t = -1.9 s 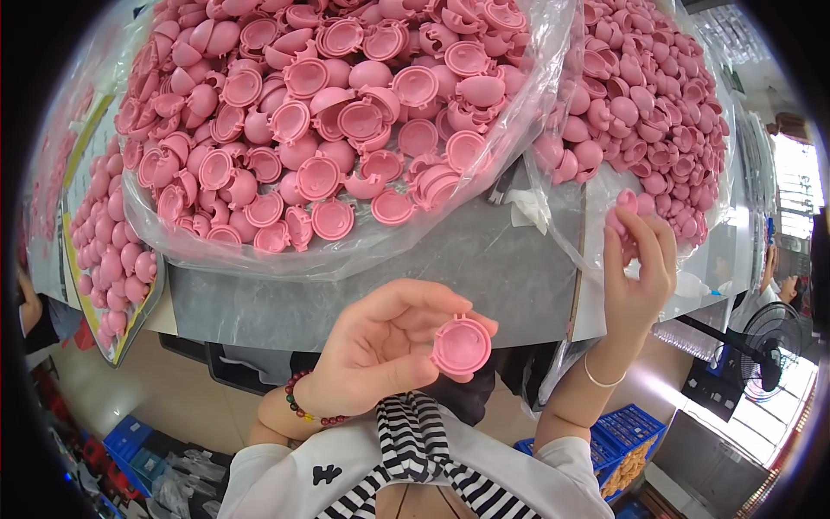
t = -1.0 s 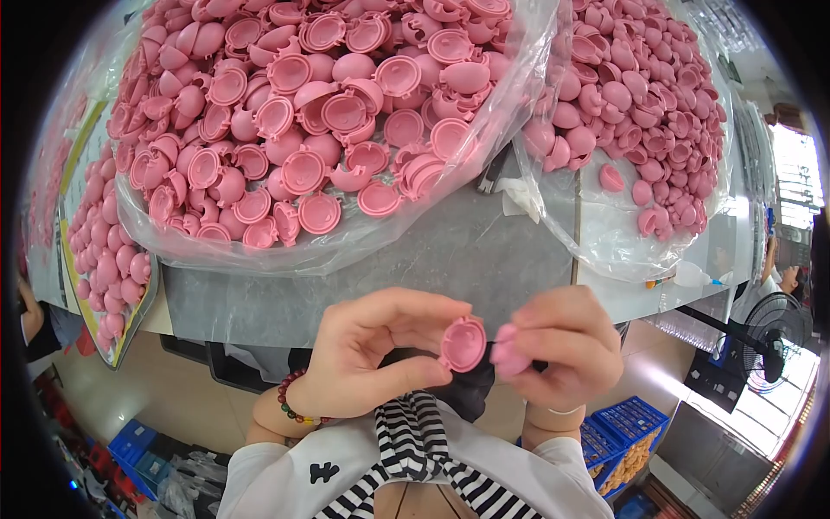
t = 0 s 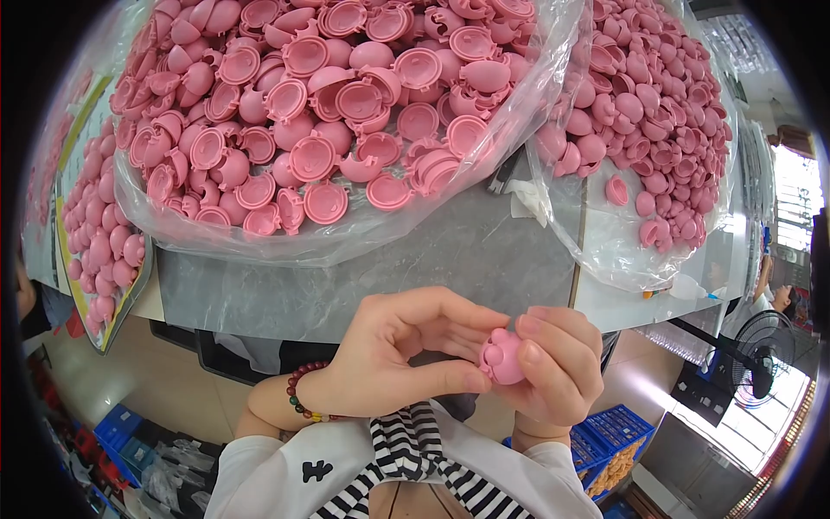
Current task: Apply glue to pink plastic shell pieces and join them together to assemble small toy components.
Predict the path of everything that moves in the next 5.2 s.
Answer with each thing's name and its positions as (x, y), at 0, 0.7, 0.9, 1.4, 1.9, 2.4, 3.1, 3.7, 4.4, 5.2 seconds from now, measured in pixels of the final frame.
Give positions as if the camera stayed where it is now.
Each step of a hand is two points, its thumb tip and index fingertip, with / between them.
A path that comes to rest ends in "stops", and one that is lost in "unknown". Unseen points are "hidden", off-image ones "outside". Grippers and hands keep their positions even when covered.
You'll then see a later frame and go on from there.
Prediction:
pink rimmed shell half: (492, 357) (494, 380) (489, 374) (386, 364) hidden hidden hidden hidden hidden hidden
pink domed shell half: (507, 358) (506, 384) (499, 374) (387, 359) hidden hidden hidden hidden hidden hidden
pink rimmed shell half: hidden hidden hidden hidden hidden (228, 167) (472, 358) (473, 356) (474, 363) (450, 356)
glue bottle with blue nozzle: (687, 288) (687, 288) (687, 288) (687, 287) (685, 319) (655, 333) (563, 376) (594, 441) (606, 427) (695, 302)
left hand: (477, 380)/(499, 322) (491, 427)/(525, 341) (491, 418)/(518, 341) (356, 418)/(414, 334) (108, 201)/(87, 186) (215, 158)/(201, 146) (459, 361)/(481, 318) (450, 388)/(470, 323) (453, 397)/(473, 330) (405, 376)/(449, 300)
right hand: (482, 350)/(512, 347) (465, 408)/(495, 367) (514, 421)/(539, 327) (686, 281)/(690, 281) (689, 315)/(689, 296) (650, 336)/(657, 304) (541, 411)/(520, 319) (546, 504)/(558, 396) (567, 496)/(578, 380) (694, 303)/(706, 307)

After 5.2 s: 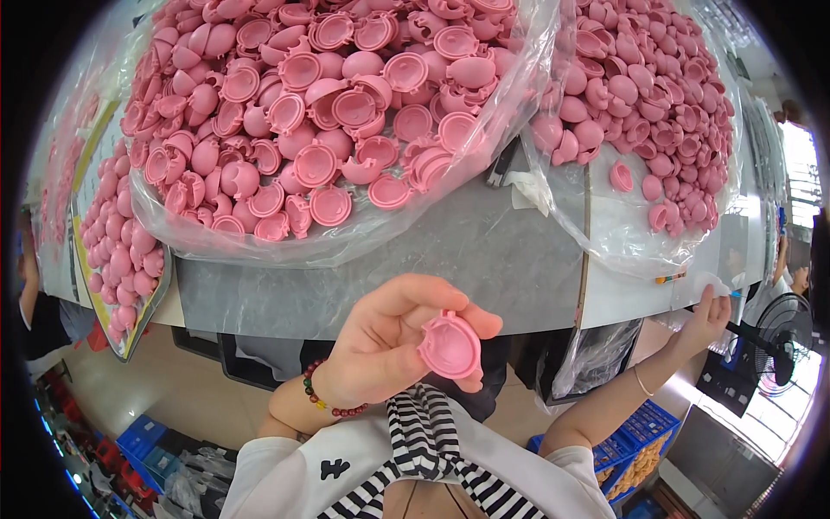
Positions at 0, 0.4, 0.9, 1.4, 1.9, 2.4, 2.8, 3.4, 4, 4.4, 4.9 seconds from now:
pink rimmed shell half: (450, 345) (465, 341) (469, 342) (477, 335) (499, 351) (526, 369) (500, 360) (116, 231) hidden hidden hidden
pink domed shell half: (661, 217) (661, 217) (522, 276) (536, 321) (513, 352) (534, 371) (511, 358) (118, 228) hidden hidden hidden
pink rimmed shell half: hidden hidden hidden hidden hidden hidden hidden hidden hidden (243, 189) (421, 377)
glue bottle with blue nozzle: (711, 287) (703, 277) (703, 277) (703, 277) (703, 277) (703, 277) (703, 277) (713, 288) (639, 326) (604, 330) (601, 371)
left hand: (406, 365)/(447, 291) (460, 382)/(455, 312) (446, 377)/(463, 305) (458, 367)/(471, 294) (479, 382)/(502, 319) (496, 398)/(508, 305) (501, 414)/(528, 335) (123, 231)/(102, 217) (245, 196)/(224, 195) (260, 189)/(240, 173) (437, 390)/(454, 394)
right hand: (710, 288)/(723, 291) (694, 276)/(716, 273) (527, 309)/(532, 269) (525, 315)/(545, 298) (488, 347)/(506, 335) (495, 372)/(522, 347) (621, 414)/(589, 290) (705, 273)/(706, 274) (654, 345)/(631, 297) (611, 350)/(591, 301) (594, 400)/(609, 331)

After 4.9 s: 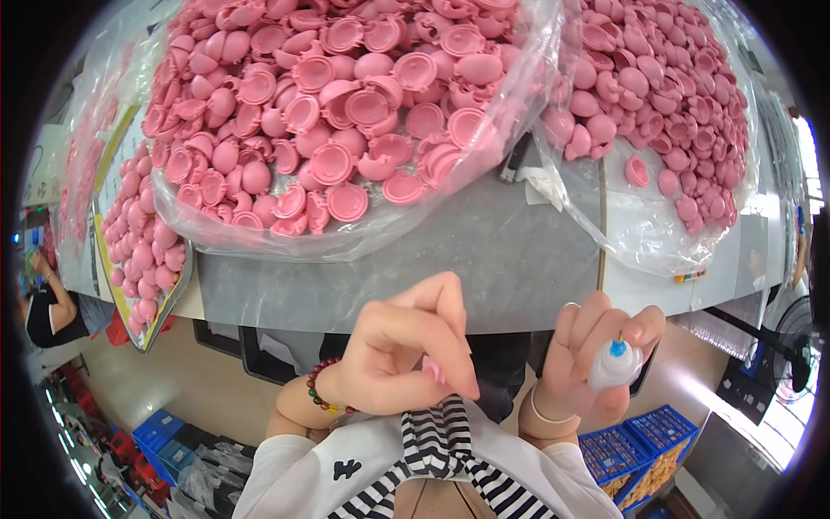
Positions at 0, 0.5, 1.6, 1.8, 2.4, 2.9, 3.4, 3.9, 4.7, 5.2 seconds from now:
pink rimmed shell half: (434, 370) (460, 344) (483, 345) (483, 344) (476, 327) (476, 372) (500, 331) (488, 329) (498, 343) (527, 357)
pink domed shell half: (635, 171) (635, 171) (635, 171) (635, 171) (635, 171) (635, 171) (635, 171) (567, 283) (513, 340) (532, 355)
glue bottle with blue nozzle: (615, 366) (631, 368) (583, 405) (585, 402) (587, 394) (726, 283) (719, 271) stops
left hand: (450, 384)/(466, 388) (454, 358)/(466, 346) (482, 386)/(476, 324) (482, 384)/(475, 322) (483, 342)/(474, 309) (451, 418)/(484, 332) (489, 371)/(510, 312) (461, 358)/(483, 287) (484, 364)/(502, 306) (508, 388)/(526, 320)
right hand: (607, 398)/(625, 327) (625, 424)/(641, 345) (564, 484)/(560, 370) (572, 481)/(568, 366) (571, 471)/(573, 355) (725, 283)/(738, 287) (654, 221)/(671, 188) (564, 298)/(570, 259) (500, 358)/(526, 329) (513, 352)/(529, 343)

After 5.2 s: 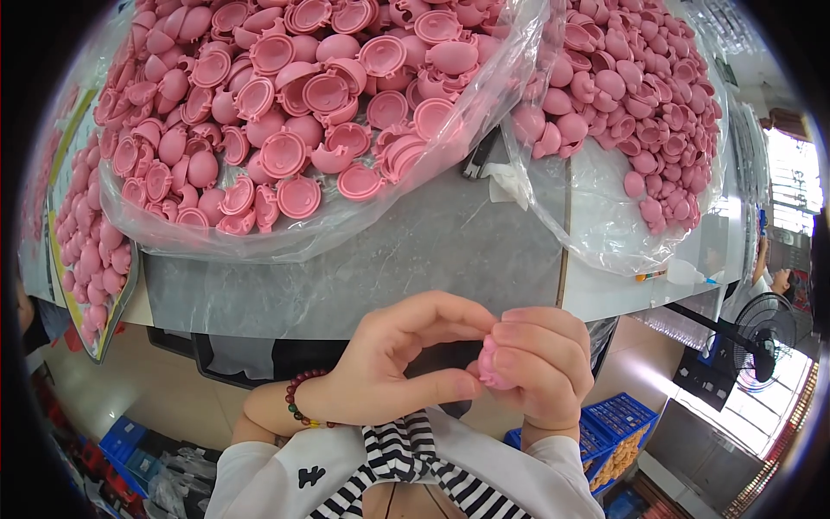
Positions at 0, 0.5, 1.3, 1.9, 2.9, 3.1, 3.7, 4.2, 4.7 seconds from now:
pink rimmed shell half: (492, 362) (504, 378) (390, 392) hidden hidden hidden hidden hidden hidden
pink domed shell half: (501, 365) (511, 378) (374, 403) hidden hidden hidden hidden hidden hidden
pink rimmed shell half: hidden hidden hidden hidden (431, 362) (440, 347) (457, 345) (458, 348) (450, 345)
glue bottle with blue nozzle: (683, 272) (683, 272) (684, 271) (679, 300) (572, 388) (561, 338) (560, 422) (564, 414) (563, 406)
left hand: (473, 394)/(489, 323) (481, 414)/(496, 321) (367, 438)/(419, 351) (174, 202)/(162, 189) (422, 372)/(437, 323) (444, 406)/(455, 308) (431, 378)/(453, 309) (434, 381)/(452, 315) (441, 373)/(449, 322)
right hand: (476, 356)/(494, 349) (484, 405)/(493, 360) (690, 268)/(698, 269) (689, 295)/(688, 276) (586, 425)/(544, 359) (587, 362)/(570, 268) (546, 492)/(539, 380) (553, 480)/(546, 368) (555, 475)/(552, 358)

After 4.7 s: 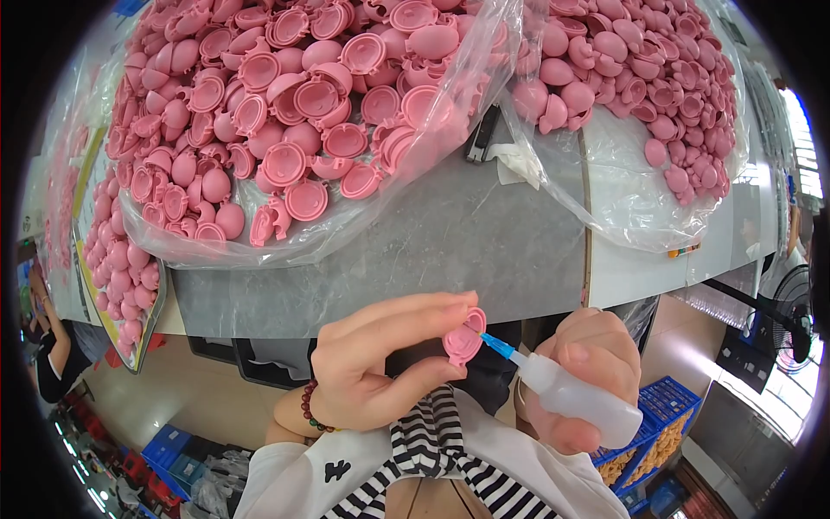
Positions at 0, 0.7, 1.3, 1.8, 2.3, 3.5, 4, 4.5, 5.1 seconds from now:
pink rimmed shell half: (464, 336) (448, 357) (449, 346) (480, 344) (502, 345) (231, 365) (286, 353) (284, 358) (418, 303)
pink domed shell half: hidden hidden (675, 172) (497, 340) (513, 347) (232, 362) (289, 352) (286, 357) (421, 303)
glue bottle with blue nozzle: (581, 401) (742, 265) (722, 244) (722, 244) (722, 244) (725, 245) (658, 287) (544, 251) (538, 236)
crumpled white tissue: (516, 163) (516, 163) (516, 163) (516, 163) (516, 163) (516, 163) (516, 163) (516, 163) (514, 197)
left hand: (458, 365)/(460, 312) (410, 391)/(445, 306) (438, 388)/(433, 306) (473, 366)/(475, 309) (484, 380)/(495, 300) (204, 422)/(248, 323) (273, 406)/(296, 316) (312, 390)/(279, 325) (434, 339)/(418, 275)
right hand: (569, 476)/(567, 348) (733, 264)/(745, 265) (672, 184)/(682, 162) (489, 349)/(504, 316) (482, 353)/(502, 334) (715, 233)/(717, 233) (638, 301)/(635, 261) (509, 268)/(521, 238) (521, 247)/(530, 218)

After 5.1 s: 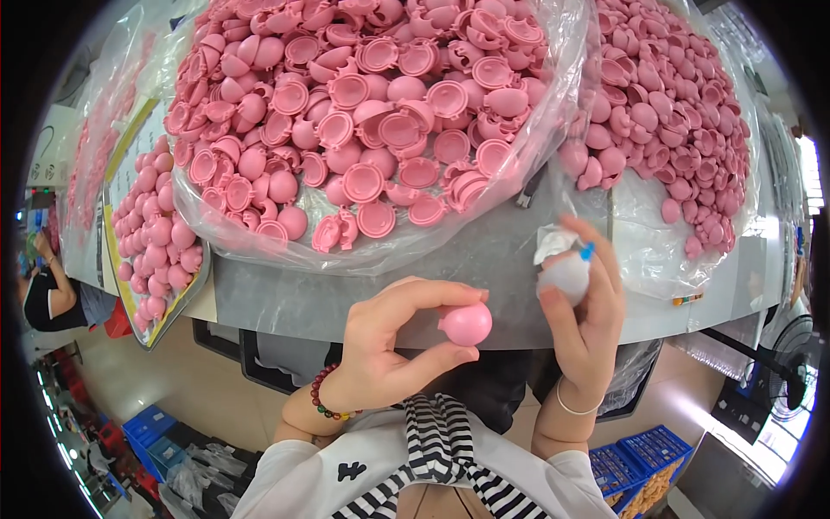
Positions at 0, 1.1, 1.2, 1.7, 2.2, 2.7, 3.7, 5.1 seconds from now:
pink rimmed shell half: hidden hidden hidden hidden hidden hidden (466, 341) (486, 358)
glue bottle with blue nozzle: (565, 278) (540, 325) (553, 315) (617, 294) (613, 325) (628, 336) (530, 376) (582, 422)
crumpled white tissue: (554, 243) (486, 286) (500, 287) (563, 218) stops
yellow-bordered paper sheet: (131, 149) (131, 149) (131, 149) (131, 149) (131, 149) (136, 102) hidden hidden
left hand: (474, 355)/(470, 299) (475, 351)/(462, 296) (464, 365)/(447, 300) (138, 228)/(119, 213) (160, 197)/(157, 165) (122, 146)/(118, 132) (467, 361)/(469, 323) (466, 386)/(477, 333)
right hand: (553, 285)/(563, 262) (512, 345)/(514, 312) (527, 327)/(531, 297) (600, 297)/(603, 269) (598, 335)/(601, 299) (617, 353)/(618, 307) (494, 402)/(494, 351) (563, 493)/(570, 382)

